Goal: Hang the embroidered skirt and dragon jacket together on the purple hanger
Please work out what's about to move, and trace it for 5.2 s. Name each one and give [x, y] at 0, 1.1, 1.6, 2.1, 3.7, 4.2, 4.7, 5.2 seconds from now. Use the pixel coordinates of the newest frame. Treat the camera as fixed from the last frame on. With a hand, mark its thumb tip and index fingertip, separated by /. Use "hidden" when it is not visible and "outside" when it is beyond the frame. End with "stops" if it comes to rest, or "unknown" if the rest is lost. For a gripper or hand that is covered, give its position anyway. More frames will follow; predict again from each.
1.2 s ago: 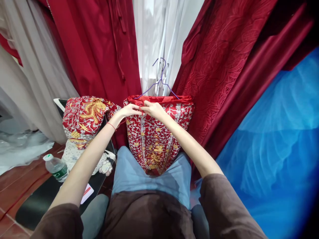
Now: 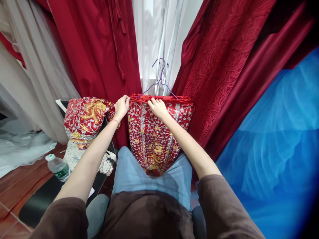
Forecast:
red embroidered skirt: [158, 134] [157, 133] [157, 132] [153, 126] [156, 131] [155, 131] [156, 131] [173, 120]
red and gold dragon jacket: [87, 119] [87, 119] [87, 119] [87, 119] [89, 114] [88, 117] [108, 121] [118, 139]
left hand: [129, 98]/[129, 99] [130, 98]/[135, 93] [131, 98]/[133, 97] [123, 86]/[123, 92] [114, 120]/[113, 111] [114, 109]/[114, 109] [126, 100]/[127, 99] [121, 111]/[125, 111]
right hand: [152, 105]/[148, 103] [162, 102]/[163, 96] [180, 100]/[179, 102] [179, 95]/[177, 95] [175, 100]/[175, 98] [174, 101]/[173, 98] [157, 109]/[164, 95] [122, 120]/[117, 110]

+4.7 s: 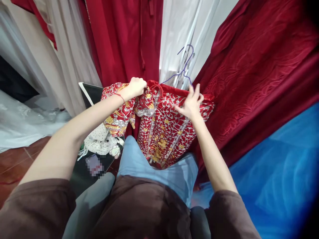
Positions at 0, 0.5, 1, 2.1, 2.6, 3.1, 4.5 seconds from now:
red embroidered skirt: [167, 126] [172, 107] stops
red and gold dragon jacket: [125, 108] [134, 127] [143, 132] [158, 122] [159, 118] [157, 105] [142, 93]
left hand: [142, 89]/[143, 88] [137, 100]/[140, 100] [96, 166]/[99, 160] [151, 99]/[152, 99] unknown
right hand: [174, 102]/[183, 88] [136, 109]/[132, 98] [148, 118]/[148, 114] [166, 105]/[168, 96] [174, 97]/[173, 101] [166, 89]/[165, 93] [184, 83]/[184, 92]

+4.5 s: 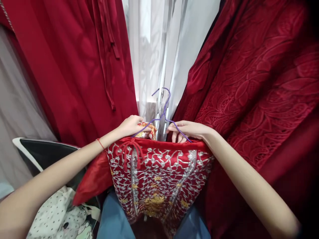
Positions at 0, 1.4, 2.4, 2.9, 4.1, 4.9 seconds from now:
red and gold dragon jacket: [102, 169] [135, 129] [121, 133] [124, 143] [107, 150] [130, 149]
left hand: [151, 129]/[142, 129] [144, 115]/[138, 122] [107, 122]/[105, 123] [142, 159]/[136, 163] unknown
right hand: [166, 130]/[168, 136] [171, 118]/[174, 126] [157, 123]/[159, 124] [158, 122]/[156, 125] [156, 127]/[159, 127] [158, 126]/[158, 129]

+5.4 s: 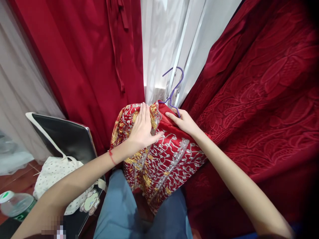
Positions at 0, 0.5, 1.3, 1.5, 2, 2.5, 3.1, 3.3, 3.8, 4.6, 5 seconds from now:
red and gold dragon jacket: [133, 133] [130, 128] [131, 130] [135, 135] [137, 139] [134, 140] [133, 143] [134, 145] [138, 143] [158, 150] [156, 145]
purple hanger: [169, 100] [172, 101] [170, 101] [172, 100] [170, 101] [170, 101] [170, 101] [170, 101] [166, 98] [164, 105] [165, 101]
left hand: [157, 129]/[153, 104] [124, 101]/[128, 90] [111, 110]/[113, 112] [125, 112]/[128, 111] [163, 114]/[157, 115] [163, 112]/[150, 120] [159, 109]/[149, 118] [154, 111]/[153, 110] [181, 120]/[180, 121] [181, 127]/[186, 122] [179, 143]/[184, 130]
right hand: [165, 113]/[165, 117] [165, 106]/[167, 110] [165, 106]/[168, 112] [165, 107]/[169, 113] [172, 106]/[169, 117] [170, 127]/[175, 127] [184, 119]/[183, 121] [197, 104]/[194, 108] [185, 129]/[186, 125] [192, 166]/[190, 162] [184, 166]/[183, 161]

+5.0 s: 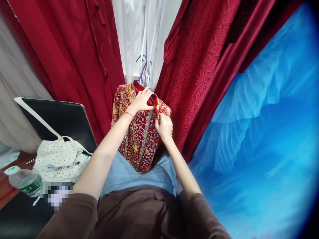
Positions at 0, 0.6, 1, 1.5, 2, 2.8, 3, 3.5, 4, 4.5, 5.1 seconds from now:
red and gold dragon jacket: [140, 110] [141, 112] [143, 114] [142, 115] [137, 117] [136, 118] [137, 118] [146, 123] [143, 120] [139, 119] [138, 120]
left hand: [153, 105]/[155, 97] [156, 97]/[157, 96] [151, 93]/[149, 88] [157, 88]/[150, 85] [157, 85]/[152, 83] [151, 87]/[149, 87] [152, 90]/[149, 89] [151, 95]/[147, 90] [151, 85]/[149, 81] [124, 87]/[124, 93] [130, 94]/[123, 96]
right hand: [158, 119]/[158, 117] [165, 117]/[162, 118] [156, 128]/[156, 130] [159, 121]/[155, 123] [138, 121]/[137, 120] [138, 127]/[139, 128] [159, 125]/[160, 126] [172, 122]/[173, 129] [160, 106]/[166, 98] [151, 94]/[153, 90] [154, 93]/[155, 93]

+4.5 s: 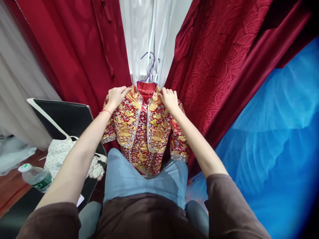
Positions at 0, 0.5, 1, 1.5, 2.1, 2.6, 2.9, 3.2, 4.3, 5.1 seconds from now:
left hand: [129, 87]/[129, 94] [135, 95]/[128, 97] [137, 97]/[133, 94] [129, 139]/[128, 140] [138, 154]/[136, 155] [142, 159]/[138, 160] [144, 161]/[140, 162] [143, 160]/[139, 163] unknown
right hand: [158, 95]/[161, 90] [161, 93]/[162, 94] [153, 143]/[150, 143] [147, 148]/[147, 150] [146, 152]/[147, 152] [145, 160]/[146, 160] stops

